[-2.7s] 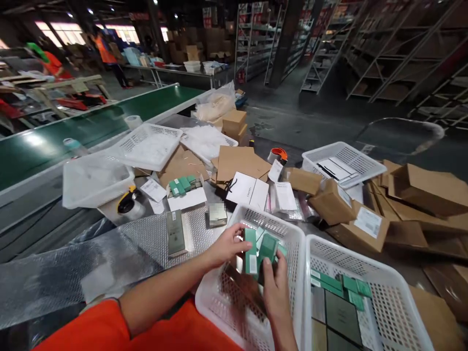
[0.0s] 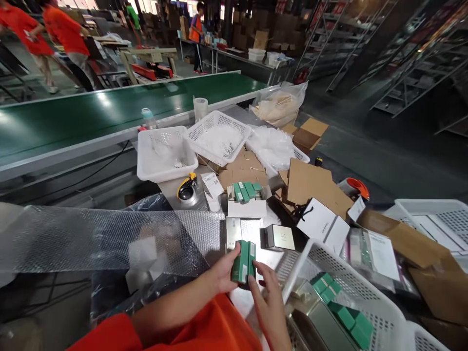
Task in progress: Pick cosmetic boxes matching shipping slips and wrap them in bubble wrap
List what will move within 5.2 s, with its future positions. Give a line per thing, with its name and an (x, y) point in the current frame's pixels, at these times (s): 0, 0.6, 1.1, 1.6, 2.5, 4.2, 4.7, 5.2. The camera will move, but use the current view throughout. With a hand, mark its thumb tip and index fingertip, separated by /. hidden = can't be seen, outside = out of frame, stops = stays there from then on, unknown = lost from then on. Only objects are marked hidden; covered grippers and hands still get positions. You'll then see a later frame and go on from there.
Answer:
bunch of small green cosmetic boxes: (244, 263) (212, 240) (208, 236) (223, 226) (230, 236) (231, 252) (235, 250) (233, 255)
left hand: (240, 241)/(251, 256) (208, 225)/(215, 231) (204, 222)/(212, 228) (214, 213)/(226, 218) (222, 220)/(232, 228) (223, 229)/(236, 244) (228, 234)/(243, 242) (232, 251)/(238, 253)
right hand: (252, 273)/(252, 261) (254, 198)/(256, 195) (252, 192)/(253, 190) (234, 230)/(236, 220) (232, 244)/(242, 236) (225, 265)/(238, 255) (228, 261)/(248, 240) (223, 265)/(245, 246)

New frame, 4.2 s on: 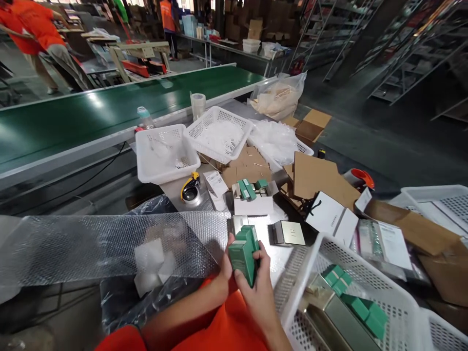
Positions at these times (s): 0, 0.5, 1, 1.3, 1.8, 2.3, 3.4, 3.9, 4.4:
bunch of small green cosmetic boxes: (244, 253) (248, 252) (246, 256) (243, 265) (240, 270) (244, 271) (251, 275) (254, 277) (248, 281)
left hand: (234, 230)/(249, 245) (240, 236)/(256, 242) (244, 252)/(251, 253) (233, 244)/(248, 251) (234, 250)/(249, 256) (235, 250)/(252, 255) (239, 249)/(257, 261) (247, 253)/(258, 265) (249, 249)/(262, 263)
right hand: (240, 267)/(251, 256) (241, 263)/(260, 240) (237, 267)/(256, 245) (240, 289)/(256, 240) (236, 293)/(247, 247) (242, 295)/(260, 247) (262, 296)/(274, 252) (254, 302)/(271, 254) (243, 302)/(253, 259)

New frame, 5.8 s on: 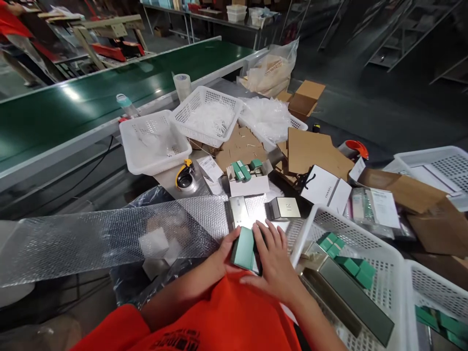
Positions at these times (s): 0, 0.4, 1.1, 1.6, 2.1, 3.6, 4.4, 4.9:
bunch of small green cosmetic boxes: (246, 250) (246, 251) (246, 251) (265, 250) (259, 256) (261, 250) (265, 251) (258, 249)
left hand: (241, 226)/(259, 236) (241, 228)/(261, 239) (244, 232)/(261, 239) (251, 226)/(267, 240) (255, 235)/(262, 240) (276, 253)/(269, 243) (274, 259)/(266, 229) (265, 245)/(257, 236)
right hand: (239, 278)/(254, 225) (240, 266)/(249, 229) (237, 265)/(251, 228) (261, 266)/(276, 226) (256, 271)/(265, 235) (253, 266)/(279, 239) (263, 268)/(272, 275) (271, 264)/(272, 261)

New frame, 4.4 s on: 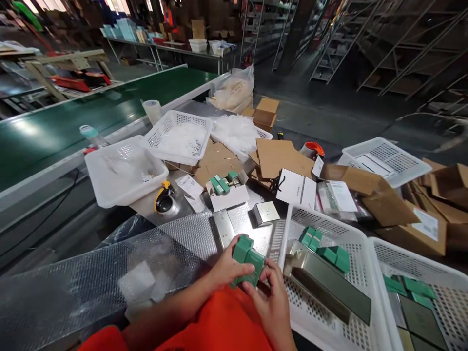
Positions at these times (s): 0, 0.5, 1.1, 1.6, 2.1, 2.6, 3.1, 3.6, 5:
bunch of small green cosmetic boxes: (248, 261) (242, 261) (267, 273) (289, 285) (283, 277) (283, 278) (283, 287) (296, 303) (276, 278)
left hand: (255, 268)/(247, 239) (247, 256)/(240, 248) (273, 268)/(262, 256) (299, 286)/(281, 266) (292, 279)/(280, 261) (294, 278)/(287, 265) (285, 280)/(287, 278) (297, 298)/(298, 288) (270, 263)/(280, 270)
right hand: (249, 280)/(258, 284) (255, 273)/(256, 271) (296, 287)/(296, 271) (298, 291)/(304, 270) (292, 278)/(298, 261) (293, 278)/(294, 265) (293, 285)/(290, 280) (302, 305)/(304, 297) (339, 318)/(345, 310)

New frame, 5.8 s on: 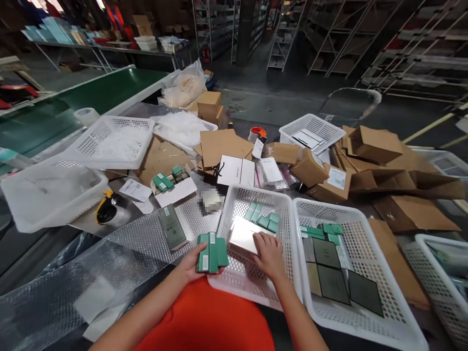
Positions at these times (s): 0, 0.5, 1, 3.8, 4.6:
bunch of small green cosmetic boxes: (211, 253) (210, 254) (204, 237) (188, 244) (217, 239)
white perforated plastic basket: (347, 268) (351, 271) (343, 271) hidden (349, 226)
left hand: (209, 242)/(219, 245) (212, 246)/(214, 244) (204, 232)/(204, 228) (181, 236)/(197, 234) (219, 235)/(221, 235)
right hand: (256, 251)/(253, 236) (311, 284)/(319, 278) (338, 303)/(332, 306) (222, 247)/(230, 238) (209, 252)/(222, 232)

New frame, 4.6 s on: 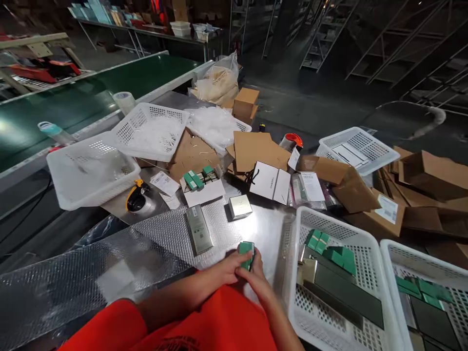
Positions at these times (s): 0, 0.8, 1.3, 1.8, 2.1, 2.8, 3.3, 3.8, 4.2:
bunch of small green cosmetic boxes: (246, 254) (263, 222) (264, 222) (266, 221) (268, 222) (266, 219) (262, 221) (260, 224) (261, 225)
small square silver cosmetic box: (240, 207) (240, 207) (240, 207) (241, 203) (238, 196) stops
left hand: (251, 252)/(252, 252) (241, 238)/(240, 239) (238, 221)/(237, 208) (243, 215)/(243, 192) (238, 206)/(238, 188) (228, 257)/(232, 243) (229, 260)/(234, 247) (230, 260)/(235, 247) (233, 257)/(238, 246)
right hand: (237, 268)/(250, 246) (259, 230)/(270, 213) (260, 228)/(274, 218) (262, 227)/(276, 217) (274, 223)/(281, 219) (271, 222)/(274, 217) (264, 224)/(268, 221) (255, 227)/(259, 224) (254, 229)/(260, 226)

